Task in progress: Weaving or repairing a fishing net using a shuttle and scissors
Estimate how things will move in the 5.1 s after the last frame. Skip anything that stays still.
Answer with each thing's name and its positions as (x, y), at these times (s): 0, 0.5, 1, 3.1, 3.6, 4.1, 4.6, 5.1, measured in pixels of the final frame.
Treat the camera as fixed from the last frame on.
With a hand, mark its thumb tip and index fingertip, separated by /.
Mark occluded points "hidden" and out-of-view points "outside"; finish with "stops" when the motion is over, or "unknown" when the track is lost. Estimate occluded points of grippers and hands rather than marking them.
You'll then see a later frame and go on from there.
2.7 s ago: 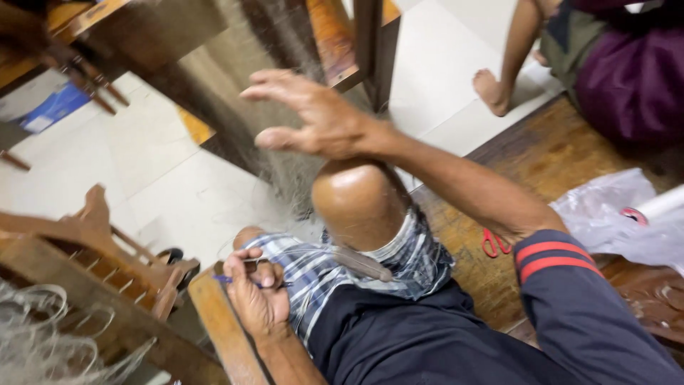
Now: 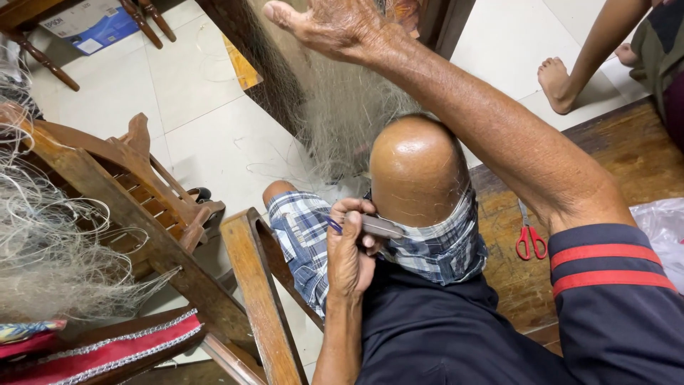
purple netting shuttle: (342, 230) (342, 232) (339, 237) (305, 260) (314, 270) (305, 270) stops
flat beige netting shuttle: (376, 226) (384, 224) (364, 219) (347, 275) (356, 290) (351, 287) (346, 289) (348, 283)
translucent nylon fishing net: hidden hidden (311, 103) hidden hidden hidden (325, 103) (322, 80)
left hand: (356, 214)/(356, 208) (368, 223)/(364, 209) (345, 215)/(347, 200) (325, 257)/(327, 247) (333, 275)/(337, 264) (325, 275)/(327, 264) (320, 280)/(322, 268) (324, 275)/(325, 265)

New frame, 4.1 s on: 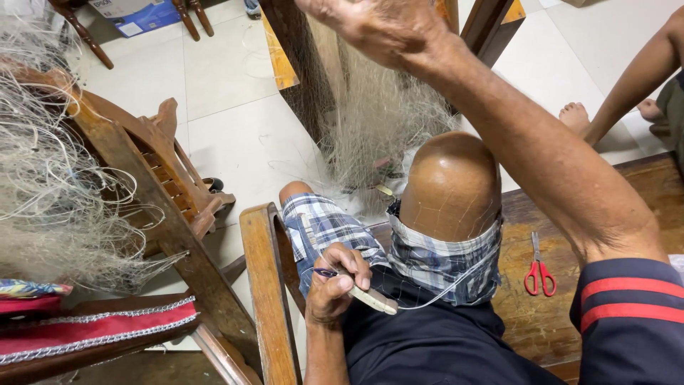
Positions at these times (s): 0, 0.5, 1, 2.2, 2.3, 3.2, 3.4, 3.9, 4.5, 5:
purple netting shuttle: (329, 274) (324, 276) (326, 275) (350, 253) (353, 254) (363, 255) (363, 252) (374, 247) (351, 259) (351, 258)
flat beige netting shuttle: (371, 297) (364, 300) (370, 293) (409, 270) (409, 270) (397, 270) (396, 271) (408, 269) (420, 264) (420, 264)
translucent nylon fishing net: hidden (375, 115) (376, 94) (400, 84) (396, 93) (378, 110) (378, 112) (380, 112) (377, 112) (374, 110)
left hand: (349, 281)/(351, 271) (343, 286)/(345, 274) (346, 282)/(347, 271) (369, 257)/(372, 245) (371, 258)/(374, 246) (386, 263)/(386, 253) (386, 259)/(385, 250) (399, 252)/(399, 250) (370, 255)/(371, 266) (364, 249)/(382, 248)

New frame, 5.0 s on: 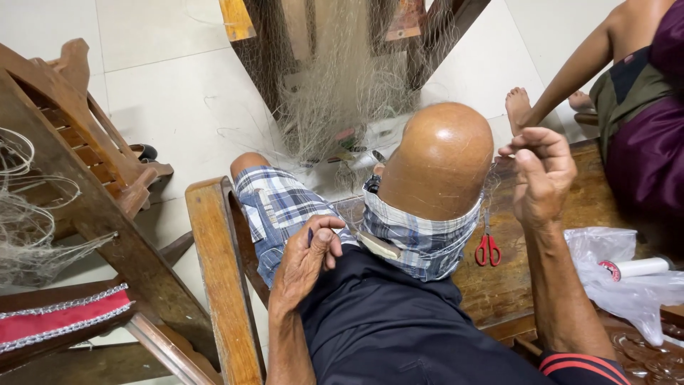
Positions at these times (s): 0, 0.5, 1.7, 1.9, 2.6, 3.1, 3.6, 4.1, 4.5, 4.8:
purple netting shuttle: (311, 237) (306, 231) (326, 213) (376, 236) (399, 224) (364, 216) (375, 226) (375, 218) (380, 224) (381, 222)
translucent nylon fishing net: (337, 75) (339, 76) (352, 77) stops
left hand: (326, 228)/(343, 226) (322, 231)/(327, 222) (299, 191)/(342, 198) (404, 227)/(418, 210) (433, 215)/(431, 216) (399, 200)/(397, 202) (413, 209)/(413, 210) (411, 194)/(409, 193) (424, 199)/(418, 197) (423, 195)/(417, 193)
right hand: (519, 150)/(526, 133) (545, 158)/(555, 145) (462, 249)/(455, 248) (464, 237)/(462, 242) (475, 218)/(479, 221) (489, 206)/(493, 212) (497, 204)/(502, 205) (466, 223)/(474, 206) (438, 232)/(451, 206) (432, 245)/(447, 217)

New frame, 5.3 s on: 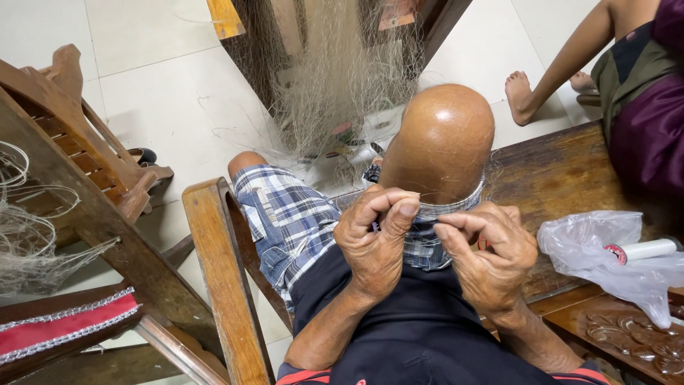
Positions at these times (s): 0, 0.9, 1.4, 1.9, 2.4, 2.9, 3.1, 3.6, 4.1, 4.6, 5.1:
purple netting shuttle: (376, 225) (353, 215) (338, 204) (326, 192) (411, 180) (412, 183) (414, 180) (426, 185) (436, 185) (446, 189) (450, 197)
left hand: (413, 199)/(411, 199) (384, 192)/(382, 193) (351, 201)/(357, 195) (335, 190)/(353, 176) (402, 180)/(405, 186) (399, 178)/(404, 187) (400, 178)/(406, 183) (409, 179)/(412, 186) (418, 185)/(423, 185) (434, 189)/(435, 187) (400, 184)/(402, 169)
right hand: (435, 223)/(444, 218) (464, 199)/(464, 204) (448, 190)/(450, 193) (444, 189)/(448, 192) (444, 195)/(450, 197) (447, 197)/(451, 195) (447, 198)/(450, 196) (446, 198)/(450, 196) (455, 195)/(458, 195) (456, 204)/(458, 204) (491, 203)/(498, 210)

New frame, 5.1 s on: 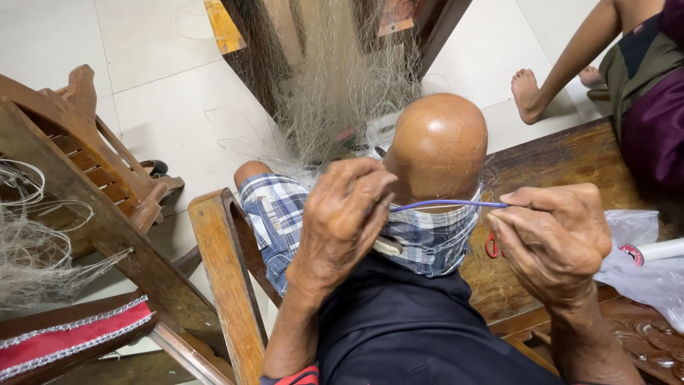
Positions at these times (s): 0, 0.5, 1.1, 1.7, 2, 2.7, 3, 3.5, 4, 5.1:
purple netting shuttle: (446, 202) (510, 203) (516, 191) (414, 196) (421, 235) (435, 295) (448, 306) (412, 268) (417, 225) (406, 200)
translucent nylon fishing net: (339, 82) (340, 82) (333, 77) (331, 81) (329, 85) stops
left hand: (392, 192)/(393, 177) (505, 192)/(503, 181) (498, 191)/(516, 186) (424, 199)/(438, 177) (394, 256)/(406, 240) (414, 271)/(436, 273) (438, 286)/(460, 296) (415, 249)/(424, 245) (416, 227)/(421, 220) (405, 207)/(400, 171)
right hand: (488, 208)/(495, 214) (509, 201)/(510, 212) (511, 193)/(522, 205) (461, 237)/(468, 235) (442, 251)/(443, 246) (451, 239)/(455, 236) (447, 235)/(453, 234) (443, 221)/(447, 223) (440, 219)/(441, 225) (434, 223)/(434, 227)

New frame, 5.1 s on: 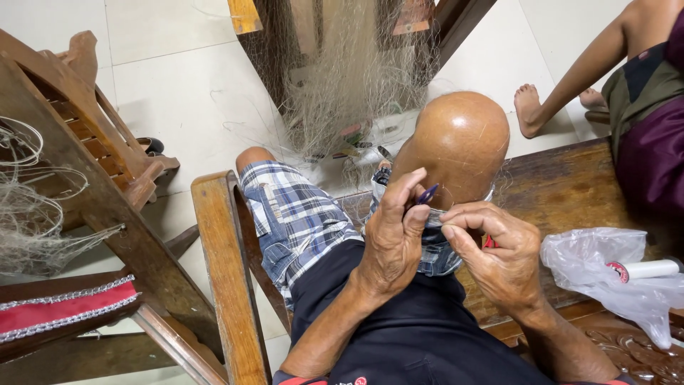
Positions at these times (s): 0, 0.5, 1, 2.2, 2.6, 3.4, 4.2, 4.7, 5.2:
purple netting shuttle: (423, 198) (400, 219) (378, 242) (286, 316) (307, 285) (263, 296) (243, 297) (198, 303) (164, 298)
left hand: (422, 206)/(419, 169) (422, 211)/(426, 190) (369, 269)/(369, 257) (257, 316)/(282, 306) (300, 290)/(316, 277) (253, 299)/(269, 279) (238, 303)/(252, 279) (208, 309)/(225, 285) (176, 306)/(190, 283)
right hand: (445, 224)/(445, 228) (442, 215)/(442, 221) (444, 211)/(447, 216) (451, 190)/(456, 191) (451, 188)/(458, 190) (452, 183)/(458, 186) (455, 182)/(460, 190) stops

